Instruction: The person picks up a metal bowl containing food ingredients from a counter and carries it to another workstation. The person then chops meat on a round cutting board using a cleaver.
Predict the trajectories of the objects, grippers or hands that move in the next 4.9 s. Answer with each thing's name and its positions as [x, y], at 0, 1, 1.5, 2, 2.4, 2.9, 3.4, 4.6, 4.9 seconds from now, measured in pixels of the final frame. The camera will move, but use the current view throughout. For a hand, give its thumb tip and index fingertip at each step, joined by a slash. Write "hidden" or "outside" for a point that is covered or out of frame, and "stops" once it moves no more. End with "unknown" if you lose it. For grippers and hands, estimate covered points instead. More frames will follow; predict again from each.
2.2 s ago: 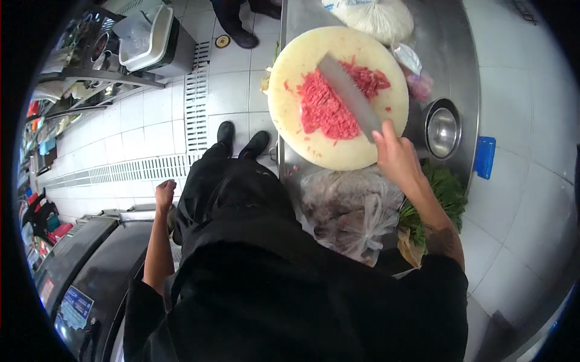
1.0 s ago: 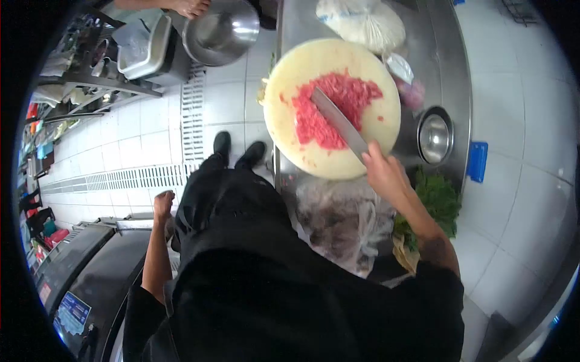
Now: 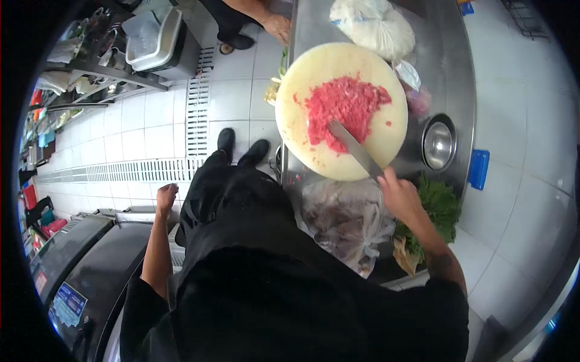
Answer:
steel cleaver: [355, 148] [344, 138] [356, 118] [370, 123] [386, 143] [387, 145] [371, 114] [362, 91] [347, 104]
right hand: [382, 179]/[388, 176] [375, 164]/[381, 163] [384, 151]/[392, 147] [396, 154]/[402, 152] [410, 168]/[416, 167] [408, 170]/[414, 168] [398, 147]/[404, 144] [380, 131]/[387, 127] [379, 138]/[386, 133]

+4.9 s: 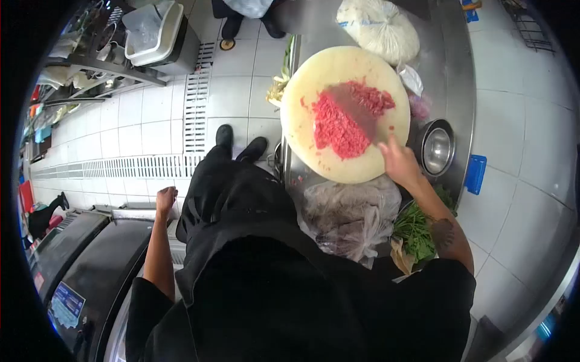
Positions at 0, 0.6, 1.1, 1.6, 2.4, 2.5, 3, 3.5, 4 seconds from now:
steel cleaver: [353, 110] [351, 128] [358, 124] [390, 149] [322, 139] [332, 152] [348, 161] [331, 139] [392, 132]
portion of minced red meat: [342, 135] [342, 135] [342, 135] [342, 135] [322, 123] [326, 123] [328, 121] [314, 125] [325, 126]
left hand: [172, 186]/[176, 191] [175, 186]/[176, 192] [177, 180]/[177, 183] [226, 106]/[228, 91] [315, 128]/[341, 104] [314, 126]/[341, 103] [336, 115]/[349, 91] [334, 107]/[344, 92] [329, 133]/[335, 125]
right hand: [384, 145]/[390, 141] [383, 157]/[390, 153] [387, 155]/[393, 148] [390, 200]/[398, 197] [296, 181]/[308, 176] [304, 191]/[313, 191] [322, 191]/[331, 189] [307, 180]/[316, 179] [370, 159]/[383, 157]

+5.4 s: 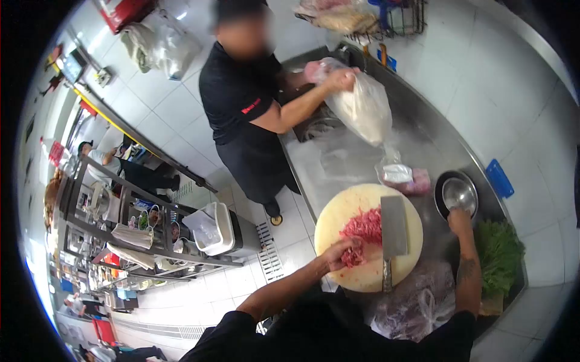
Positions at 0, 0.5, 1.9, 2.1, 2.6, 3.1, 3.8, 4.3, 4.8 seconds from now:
portion of minced red meat: [352, 256] [331, 246] [363, 280] [362, 279] [362, 280] [336, 281] [188, 317] [139, 327] [119, 322]
small steel mixing bowl: [459, 196] [420, 232] [361, 276] [362, 277] [363, 277] [335, 281] [183, 318] [141, 324] [117, 319]
left hand: [357, 241]/[361, 240] [338, 225]/[344, 226] [354, 274]/[372, 274] [355, 267]/[376, 258] [356, 272]/[364, 268] [314, 279]/[311, 281] [193, 319]/[194, 321] [154, 330]/[155, 334] [128, 327]/[127, 329]
right hand: [451, 211]/[453, 211] [436, 247]/[438, 242] [376, 287]/[387, 279] [377, 289]/[387, 283] [379, 287]/[386, 284] [362, 289]/[365, 285] [209, 318]/[199, 306] [147, 323]/[143, 317] [128, 320]/[125, 319]

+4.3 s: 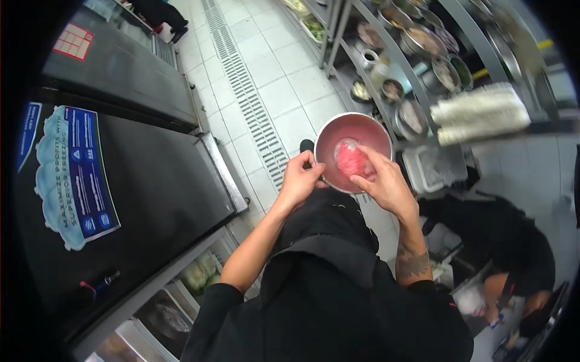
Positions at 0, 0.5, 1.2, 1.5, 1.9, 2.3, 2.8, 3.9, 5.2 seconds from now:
portion of minced red meat: [352, 160] [267, 21] outside outside outside [393, 15] [440, 23] [451, 28] outside
small steel mixing bowl: [353, 153] [278, 16] outside outside outside [390, 12] [438, 22] [450, 27] outside
handful of chopped peppers: hidden hidden hidden hidden hidden hidden hidden [501, 45] outside
left hand: [325, 160]/[318, 166] [253, 27]/[248, 28] outside outside outside outside [419, 5]/[419, 3] [434, 11]/[432, 7] outside
right hand: [362, 169]/[366, 145] [273, 26]/[270, 16] outside outside outside [503, 53]/[499, 50] [491, 44]/[492, 50] [504, 39]/[501, 48] outside

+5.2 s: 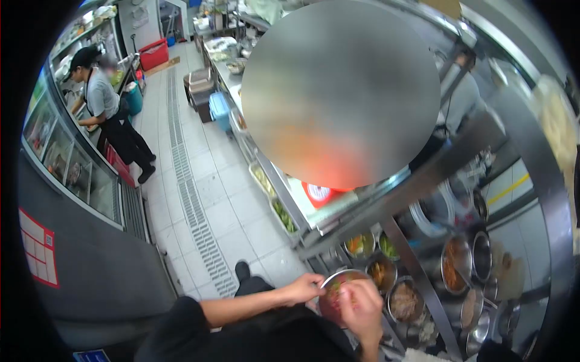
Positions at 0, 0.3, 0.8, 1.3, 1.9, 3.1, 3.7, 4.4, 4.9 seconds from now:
portion of minced red meat: [335, 302] [275, 245] [204, 158] [196, 100] [195, 64] [207, 52] [207, 53] [208, 55] [205, 62]
small steel mixing bowl: [345, 296] [268, 241] [200, 155] [189, 87] [194, 58] [206, 47] [206, 48] [205, 50] [204, 56]
handful of chopped peppers: [336, 286] [278, 234] [212, 151] [201, 95] [197, 60] [210, 50] [208, 51] [209, 53] [208, 59]
left hand: [327, 289]/[319, 290] [238, 240]/[235, 243] [180, 158]/[176, 160] [177, 89]/[175, 90] [184, 57]/[183, 57] [199, 45]/[197, 45] [200, 45]/[198, 45] [201, 46]/[199, 46] [202, 50]/[201, 49]
right hand: [344, 289]/[346, 288] [222, 231]/[225, 229] [174, 140]/[177, 140] [175, 66]/[177, 66] [186, 44]/[188, 46] [198, 36]/[199, 37] [200, 35]/[202, 36] [201, 37]/[202, 38] [202, 45]/[203, 46]

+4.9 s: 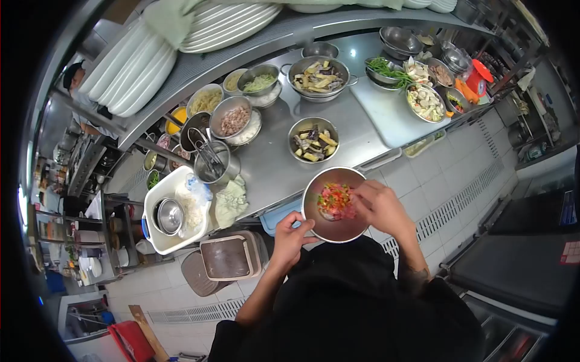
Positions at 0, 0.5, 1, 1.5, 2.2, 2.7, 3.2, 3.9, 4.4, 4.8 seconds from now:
portion of minced red meat: [339, 205] [366, 139] [359, 128] stops
small steel mixing bowl: [338, 205] [363, 136] [359, 127] stops
handful of chopped peppers: [333, 195] [358, 142] [351, 131] stops
empty shiny steel bowl: [456, 60] [456, 60] [456, 60] [456, 60] [448, 66] [452, 64] [429, 85] [310, 130] stops
small steel bowl of eggplant pieces: [314, 140] [314, 140] [314, 140] [314, 140] [314, 140] [314, 140] [309, 143] [263, 178] stops
left hand: [311, 218]/[308, 221] [361, 151]/[359, 154] [349, 157]/[352, 159] [355, 146]/[355, 149] [407, 188]/[405, 191] [389, 171]/[388, 172] [303, 159]/[301, 162] [274, 205]/[275, 206] [308, 143]/[298, 137] [301, 139]/[290, 135]
right hand: [359, 195]/[360, 192] [467, 169]/[467, 171] [453, 129]/[452, 129] [443, 91]/[441, 89] [440, 45]/[441, 43] [451, 40]/[451, 38] [444, 74]/[443, 73] [336, 94]/[333, 93] [338, 69]/[343, 71] [342, 61]/[341, 61]

